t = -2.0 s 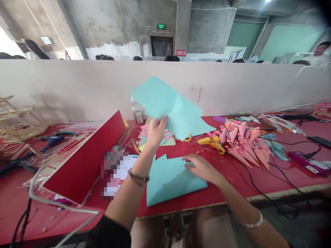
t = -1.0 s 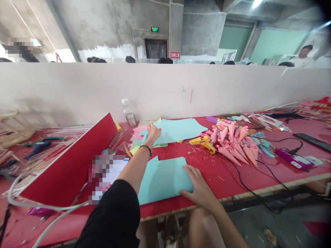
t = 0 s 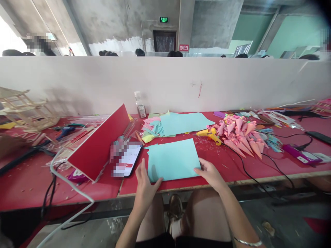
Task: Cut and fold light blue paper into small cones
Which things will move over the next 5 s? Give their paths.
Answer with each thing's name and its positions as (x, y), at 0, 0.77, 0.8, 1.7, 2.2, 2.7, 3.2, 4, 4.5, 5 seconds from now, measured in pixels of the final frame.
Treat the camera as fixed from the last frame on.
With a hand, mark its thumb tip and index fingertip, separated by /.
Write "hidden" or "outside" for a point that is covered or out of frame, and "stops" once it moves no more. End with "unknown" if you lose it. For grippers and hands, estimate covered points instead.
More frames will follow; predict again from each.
left hand: (159, 175)/(143, 159) (158, 177)/(157, 182) (157, 176)/(156, 183) (159, 176)/(166, 165) (189, 186)/(191, 167) (190, 190)/(191, 168) (191, 194)/(192, 170) (175, 203)/(179, 176) (153, 210)/(158, 184) (149, 203)/(156, 185)
right hand: (193, 168)/(190, 158) (196, 164)/(198, 168) (195, 164)/(198, 168) (197, 165)/(191, 162) (198, 165)/(194, 165) (198, 165)/(196, 167) (198, 163)/(195, 165) (199, 163)/(195, 165) (192, 166)/(186, 162) (171, 194)/(167, 181)

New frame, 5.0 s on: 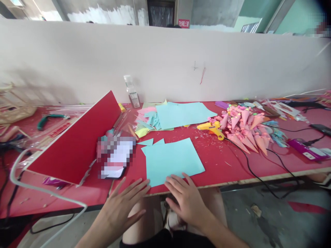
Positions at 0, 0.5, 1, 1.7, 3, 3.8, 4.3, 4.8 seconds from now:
folded light blue paper sheet: (173, 161) (172, 162) (172, 164) (176, 171) (179, 162) (175, 168) (175, 170) (174, 205)
left hand: (142, 210)/(151, 188) (142, 207)/(150, 189) (153, 195)/(160, 188) (128, 148)/(128, 138) (167, 154)/(161, 164) (168, 161)/(155, 172) (167, 160)/(156, 173) (176, 172)/(166, 170)
right hand: (168, 199)/(163, 183) (204, 185)/(199, 174) (181, 195)/(176, 169) (176, 188)/(169, 187) (200, 149)/(215, 128) (200, 147)/(204, 128) (204, 142)/(202, 132) (192, 148)/(194, 155)

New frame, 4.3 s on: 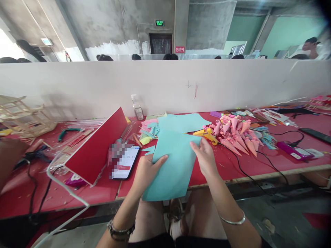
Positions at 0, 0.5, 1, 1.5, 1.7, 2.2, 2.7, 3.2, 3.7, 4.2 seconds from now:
folded light blue paper sheet: (172, 165) (172, 192) (173, 170) (173, 168) stops
left hand: (166, 157)/(158, 168) (174, 167)/(166, 168) (165, 154)/(169, 150) (172, 177)/(177, 165) (166, 183)/(169, 167) (165, 184)/(169, 166) (164, 185)/(172, 173) (149, 197)/(160, 189) (148, 198)/(158, 191) (145, 196)/(155, 191)
right hand: (193, 142)/(193, 135) (185, 146)/(187, 153) (185, 148)/(186, 151) (186, 148)/(186, 151) (188, 147)/(188, 149) (169, 198)/(165, 178) (197, 187)/(193, 176) (198, 183)/(195, 175) (167, 205)/(164, 186) (199, 185)/(195, 176)

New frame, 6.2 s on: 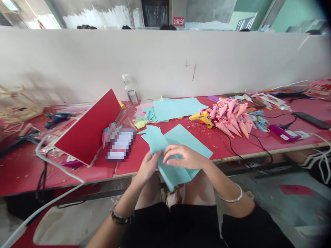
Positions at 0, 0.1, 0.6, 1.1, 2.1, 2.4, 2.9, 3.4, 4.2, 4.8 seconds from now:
folded light blue paper sheet: (176, 156) (174, 157) (172, 153) (175, 154) (174, 150) (172, 149) (159, 150) stops
light blue half sheet of paper: hidden hidden hidden hidden hidden hidden (190, 149) (195, 152) (216, 151) (179, 99)
left hand: (162, 149)/(163, 152) (155, 150)/(156, 154) (154, 145)/(150, 132) (168, 140)/(170, 135) (169, 144)/(174, 138) (170, 142)/(173, 135) (171, 142)/(174, 136) (176, 148)/(174, 137) (174, 145)/(172, 134) (136, 139)/(132, 128)
right hand: (168, 159)/(165, 160) (174, 146)/(171, 140) (193, 132)/(192, 127) (197, 137)/(201, 130) (199, 141)/(197, 139) (198, 146)/(198, 139) (203, 153)/(198, 155) (209, 158)/(206, 160) (236, 159)/(229, 155) (189, 85)/(181, 85)

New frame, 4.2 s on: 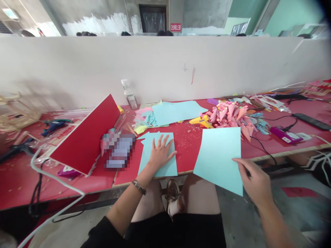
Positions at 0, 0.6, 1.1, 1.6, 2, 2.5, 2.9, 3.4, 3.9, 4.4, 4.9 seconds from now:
folded light blue paper sheet: (159, 156) (158, 155) (159, 155) (156, 143) (168, 144) (171, 147) (172, 148) (172, 148) (171, 152) stops
light blue half sheet of paper: (220, 158) (179, 104) (167, 109) (166, 115) stops
left hand: (176, 151)/(173, 140) (136, 146)/(132, 134) (152, 178)/(160, 162) (151, 150)/(152, 158) (162, 145)/(158, 155) (166, 147)/(166, 141) (171, 153)/(174, 159) (171, 154)/(172, 160) (169, 153)/(173, 153) stops
right hand: (241, 166)/(233, 162) (190, 91)/(182, 90) (174, 112)/(175, 106) (181, 127)/(178, 124) (177, 144)/(173, 136) (175, 144)/(174, 139) (174, 145)/(174, 142) (173, 147)/(173, 145) (171, 153)/(171, 148) stops

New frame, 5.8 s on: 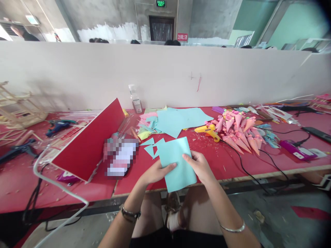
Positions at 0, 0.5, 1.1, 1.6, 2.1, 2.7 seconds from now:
folded light blue paper sheet: (177, 164) (177, 164) (178, 166) (177, 172) (182, 180) (184, 186)
left hand: (176, 164)/(178, 160) (175, 163)/(178, 163) (174, 162)/(177, 165) (169, 158)/(170, 161) (173, 163)/(172, 156) (168, 167)/(162, 174)
right hand: (184, 155)/(180, 156) (185, 155)/(182, 160) (188, 152)/(189, 161) (183, 155)/(189, 164) (174, 160)/(184, 165) (174, 169)/(186, 173)

